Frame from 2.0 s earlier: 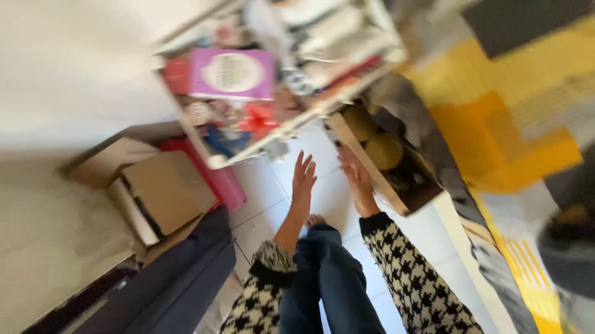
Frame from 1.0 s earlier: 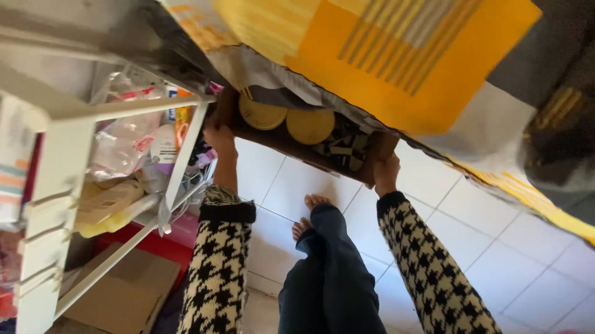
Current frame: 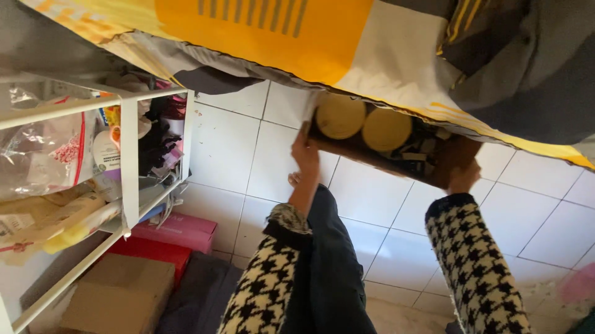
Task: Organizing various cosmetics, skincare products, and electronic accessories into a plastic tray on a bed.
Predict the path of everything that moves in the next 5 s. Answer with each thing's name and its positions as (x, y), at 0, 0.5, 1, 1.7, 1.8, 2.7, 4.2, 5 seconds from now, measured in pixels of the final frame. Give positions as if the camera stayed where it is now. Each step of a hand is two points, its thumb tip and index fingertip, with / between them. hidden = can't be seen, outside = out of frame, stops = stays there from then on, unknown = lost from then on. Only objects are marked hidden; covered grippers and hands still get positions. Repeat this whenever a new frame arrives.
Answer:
cardboard box with yellow-lidded jars: (392, 137) (393, 137) (431, 135) (420, 107) stops
white tiered plastic tray rack: (79, 176) (79, 176) (79, 176) (79, 176) (79, 176) (140, 169) (175, 236) (190, 270)
left hand: (308, 142)/(303, 122) (320, 138)/(308, 126) (347, 143)/(336, 129) (218, 212)/(189, 200) (160, 243)/(130, 235) (13, 325)/(45, 299) outside outside
right hand: (455, 164)/(463, 153) (451, 162)/(464, 146) (501, 160)/(506, 145) (294, 190)/(282, 165) (220, 206)/(203, 182) outside/(1, 134) (92, 244)/(75, 232) (145, 273)/(136, 255)

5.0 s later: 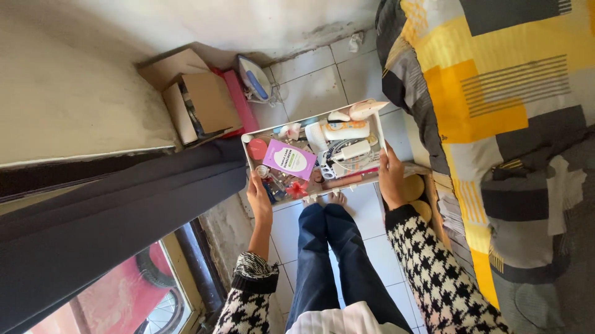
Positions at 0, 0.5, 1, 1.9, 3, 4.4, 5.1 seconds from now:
white tiered plastic tray rack: (316, 154) (315, 152) (331, 156) (321, 157) stops
purple box with white label: (289, 160) (289, 160) (289, 160) (294, 164) (299, 182) (536, 143) (542, 135)
left hand: (254, 173)/(259, 171) (258, 171)/(261, 164) (270, 173)/(267, 163) (265, 179)/(255, 168) (294, 178)/(288, 163) (483, 155)/(482, 138) (262, 158)/(250, 155)
right hand: (382, 151)/(383, 139) (387, 152)/(389, 138) (402, 153)/(404, 142) (296, 183)/(300, 151) (312, 186)/(310, 166) (490, 162)/(511, 163) (383, 140)/(385, 133)

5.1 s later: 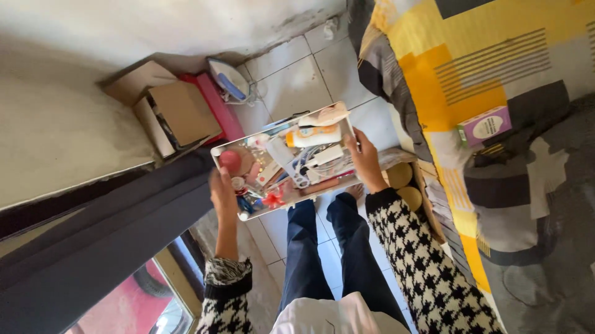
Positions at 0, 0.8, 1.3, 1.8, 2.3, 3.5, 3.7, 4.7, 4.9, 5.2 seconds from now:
white tiered plastic tray rack: (284, 161) (338, 141) (339, 135) stops
large pale pink tube: (329, 115) (329, 115) (329, 115) (527, 59) (517, 99) (508, 103) stops
white charger with cable: (325, 156) (325, 156) (325, 156) (325, 156) (325, 156) (471, 90) (473, 93) (481, 75) stops
white bottle with orange cap: (314, 136) (314, 136) (314, 136) (314, 136) (314, 136) (314, 136) (314, 136) (365, 107) (370, 107) (441, 78)
left hand: (223, 169)/(214, 167) (270, 148)/(275, 148) (276, 141)/(270, 136) (345, 138)/(341, 117) (391, 121)/(389, 106) (439, 125)/(432, 103) (452, 134)/(450, 115) (350, 125)/(346, 114) stops
right hand: (347, 137)/(350, 127) (405, 117)/(404, 111) (399, 103)/(426, 67) (495, 78)/(515, 59) (494, 102)/(525, 89) (463, 114)/(465, 83) (467, 100)/(484, 76) (388, 116)/(373, 86) (382, 120)/(384, 85) (447, 95)/(459, 74)

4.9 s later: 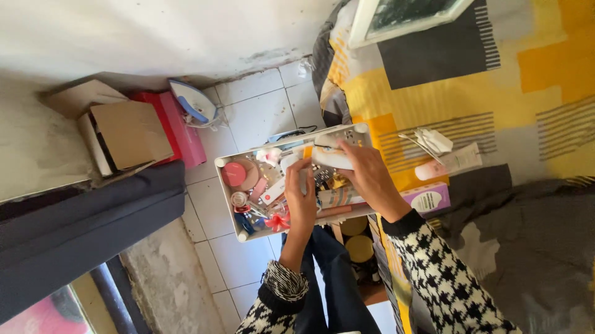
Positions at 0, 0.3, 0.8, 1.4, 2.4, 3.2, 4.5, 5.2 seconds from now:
white bottle with orange cap: (330, 157) (395, 135) (446, 133) (454, 135) stops
white wide comb: (289, 164) (289, 164) (289, 164) (289, 164) (431, 138) (422, 179) stops
white carton with peach stripes: (338, 197) (338, 197) (338, 197) (338, 197) (338, 197) (357, 193) (440, 125) (440, 125)
bunch of blue and peach combs with slim white box: (274, 193) (274, 193) (274, 193) (274, 193) (274, 193) (274, 193) (290, 183) (397, 170)
left hand: (309, 170)/(307, 162) (312, 169)/(310, 159) (321, 174)/(319, 162) (260, 186)/(255, 177) (350, 184)/(352, 173) (352, 183)/(349, 168) (281, 188)/(269, 170) (280, 189)/(280, 177)
right hand: (341, 170)/(341, 140) (401, 152)/(412, 133) (437, 153)/(460, 130) (327, 181)/(320, 166) (418, 157)/(423, 169) (357, 187)/(357, 169) (307, 188)/(296, 172) (396, 179)/(396, 171)

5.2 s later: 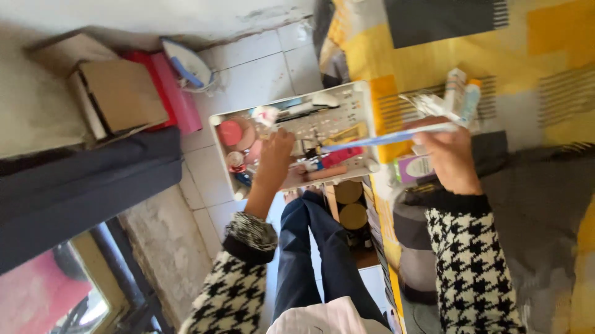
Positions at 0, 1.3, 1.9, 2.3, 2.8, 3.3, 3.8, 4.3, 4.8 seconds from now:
bunch of blue and peach combs with slim white box: (409, 135) (455, 154) stops
bunch of lipsticks and makeup tubes: (335, 158) (325, 164) (321, 165) (320, 159) (458, 167) (483, 166) stops
small white packet: (297, 148) (297, 148) (295, 152) (332, 98) (451, 138) hidden hidden hidden hidden
red flower hair clip: (277, 172) (277, 172) (277, 172) (277, 172) (277, 172) (277, 172) (277, 172) (243, 180) (301, 177)
round pink compacts: (233, 133) (233, 133) (233, 133) (233, 133) (233, 133) (233, 133) (233, 133) (235, 134) (310, 115)
left hand: (288, 152)/(289, 140) (303, 159)/(298, 138) (296, 149)/(290, 138) (319, 99)/(317, 95) (439, 140)/(439, 136) (364, 141)/(355, 117) (276, 181)/(262, 158) (251, 186)/(233, 159) (302, 186)/(302, 157)
right hand: (410, 139)/(410, 131) (327, 167)/(326, 139) (325, 172)/(332, 159) (333, 165)/(336, 155) (471, 154)/(474, 152) (395, 133)/(397, 119) (263, 143)/(247, 128) (242, 154)/(223, 121) (303, 133)/(309, 99)

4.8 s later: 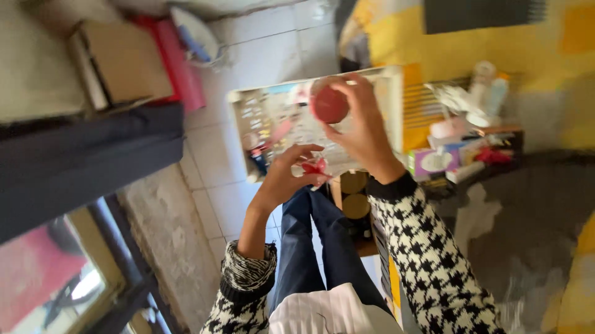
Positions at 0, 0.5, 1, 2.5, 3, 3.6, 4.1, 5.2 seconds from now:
red flower hair clip: (315, 168) (434, 125) (480, 135) (478, 143) stops
round pink compacts: (330, 103) (514, 130) (506, 142) (486, 158) stops
white-pink flower clip and light blue clip: (299, 94) (299, 94) (299, 94) (298, 95) (462, 122) hidden hidden hidden
bunch of makeup pencils and small white tube: (328, 88) (328, 88) (328, 88) (331, 116) (515, 127) (537, 121) (519, 118) (519, 118)
small flat pink stick: (280, 131) (280, 131) (280, 131) (280, 131) (280, 131) (280, 131) (283, 150) hidden
left hand: (319, 179)/(319, 148) (446, 126)/(437, 110) (476, 149)/(476, 123) (294, 105)/(297, 88) (475, 126)/(462, 112) (497, 143)/(497, 117) (278, 143)/(270, 130) (257, 151)/(249, 133)
right hand: (323, 123)/(334, 86) (498, 131)/(535, 121) (507, 144)/(529, 133) (342, 122)/(341, 109) (500, 140)/(506, 134) (515, 140)/(544, 130) (312, 157)/(305, 140) (280, 178)/(265, 177)

